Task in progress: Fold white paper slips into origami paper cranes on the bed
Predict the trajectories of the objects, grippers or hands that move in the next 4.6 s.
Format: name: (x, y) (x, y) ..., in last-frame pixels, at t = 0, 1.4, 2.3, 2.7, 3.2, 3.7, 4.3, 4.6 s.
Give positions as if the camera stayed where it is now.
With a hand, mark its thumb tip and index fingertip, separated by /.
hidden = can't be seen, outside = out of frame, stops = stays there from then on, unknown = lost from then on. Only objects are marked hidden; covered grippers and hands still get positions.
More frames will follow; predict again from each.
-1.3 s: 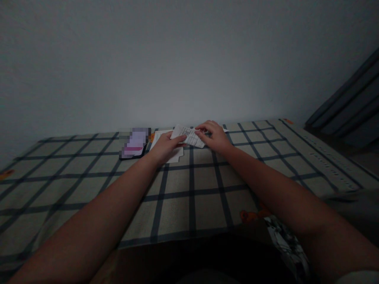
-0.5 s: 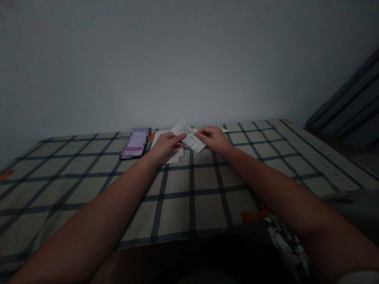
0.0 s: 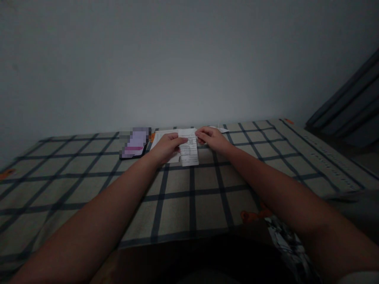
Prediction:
left hand: (188, 140)/(189, 139) (190, 139)/(191, 140) (189, 140)/(191, 141) (190, 140)/(191, 140) (186, 134)/(188, 138) (184, 132)/(187, 132) (189, 137)/(187, 146) (187, 134)/(184, 142)

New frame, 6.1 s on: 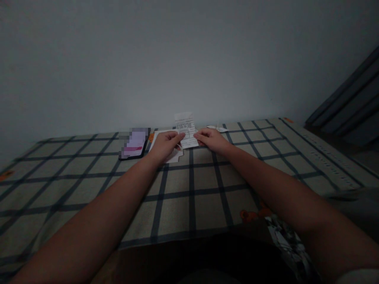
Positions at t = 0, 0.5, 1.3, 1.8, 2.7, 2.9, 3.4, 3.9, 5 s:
white printed paper slip: (187, 131) (186, 129) (188, 128) (189, 127) (189, 135) (189, 135) (184, 129) (190, 133) (192, 140)
left hand: (186, 134)/(182, 144) (187, 137)/(184, 144) (188, 138)/(188, 147) (188, 138)/(188, 148) (187, 136)/(185, 144) (186, 135)/(187, 138) (183, 134)/(185, 133) (190, 139)/(190, 142) (189, 137)/(187, 142)
right hand: (194, 135)/(198, 141) (194, 134)/(198, 141) (193, 139)/(195, 144) (194, 137)/(196, 143) (194, 138)/(199, 144) (193, 139)/(198, 144) (193, 139)/(192, 138) (195, 132)/(199, 132) (194, 134)/(198, 139)

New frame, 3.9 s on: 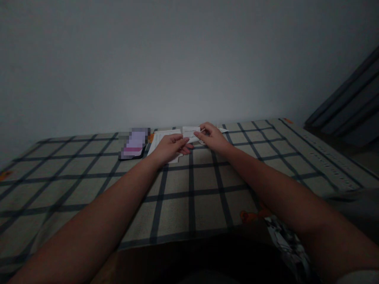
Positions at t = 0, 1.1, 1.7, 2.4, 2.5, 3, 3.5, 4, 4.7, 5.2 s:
white printed paper slip: (190, 133) (191, 140) (192, 143) (188, 130) (188, 130) (187, 132) (185, 130) stops
right hand: (195, 133)/(199, 133) (194, 135)/(198, 140) (194, 136)/(194, 138) (193, 136)/(197, 143) (193, 136)/(198, 143) (194, 135)/(198, 143) (193, 137)/(193, 138) (195, 135)/(194, 138) (194, 133)/(197, 142) (195, 133)/(198, 140)

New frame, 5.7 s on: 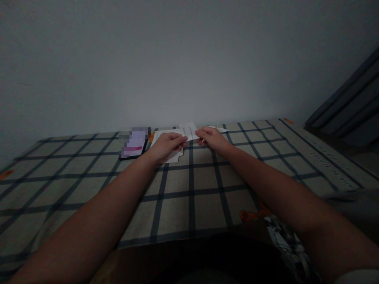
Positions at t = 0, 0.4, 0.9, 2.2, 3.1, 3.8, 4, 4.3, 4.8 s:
white printed paper slip: (188, 132) (189, 135) (191, 140) (187, 139) (186, 145) (188, 145) (186, 144) (185, 142) (188, 148)
right hand: (195, 132)/(198, 139) (193, 135)/(199, 142) (195, 133)/(201, 141) (192, 138)/(198, 147) (193, 141)/(199, 148) (193, 140)/(198, 147) (192, 141)/(197, 148) (193, 143)/(199, 148) (193, 140)/(194, 142)

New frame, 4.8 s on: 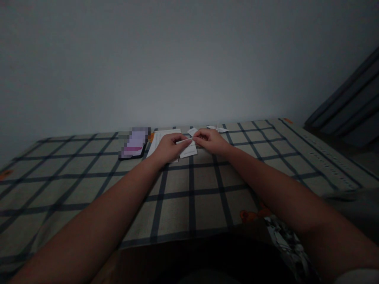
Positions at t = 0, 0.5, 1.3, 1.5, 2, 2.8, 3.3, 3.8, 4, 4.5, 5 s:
white printed paper slip: (188, 148) (188, 148) (190, 147) (189, 148) (191, 143) (189, 137) (188, 135) (188, 138) (190, 139) (190, 140) (188, 135)
left hand: (192, 141)/(189, 144) (191, 143)/(191, 145) (190, 142)/(191, 143) (191, 143)/(192, 144) (184, 139)/(186, 139) (187, 137)/(180, 148) (187, 138)/(183, 146) (182, 133)/(182, 132) (189, 142)/(189, 131) (194, 151)/(193, 133) (179, 128)/(181, 134)
right hand: (193, 140)/(194, 142) (193, 142)/(195, 144) (196, 140)/(196, 143) (193, 142)/(196, 145) (195, 138)/(197, 141) (195, 137)/(198, 142) (195, 139)/(198, 143) (194, 141)/(198, 145) (194, 138)/(200, 144) (195, 136)/(197, 143) (197, 131)/(202, 136)

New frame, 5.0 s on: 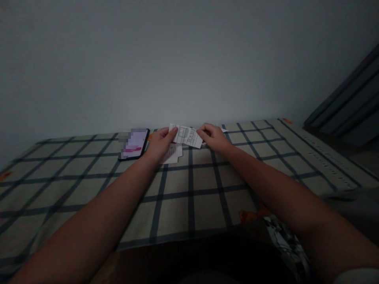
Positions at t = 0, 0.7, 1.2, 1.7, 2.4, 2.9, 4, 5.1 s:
white printed paper slip: (187, 136) (187, 137) (187, 134) (187, 134) (187, 133) (190, 132) (189, 132) (189, 126)
left hand: (178, 129)/(180, 135) (181, 131)/(184, 134) (190, 142)/(190, 134) (189, 142)/(190, 135) (188, 141)/(190, 133) (187, 143)/(189, 134) (182, 132)/(184, 132) (182, 133)/(186, 131)
right hand: (196, 131)/(201, 136) (190, 147)/(187, 138) (189, 145)/(188, 136) (192, 138)/(189, 134) (190, 144)/(188, 132) (194, 137)/(192, 140) (201, 127)/(202, 126) (197, 128)/(197, 131)

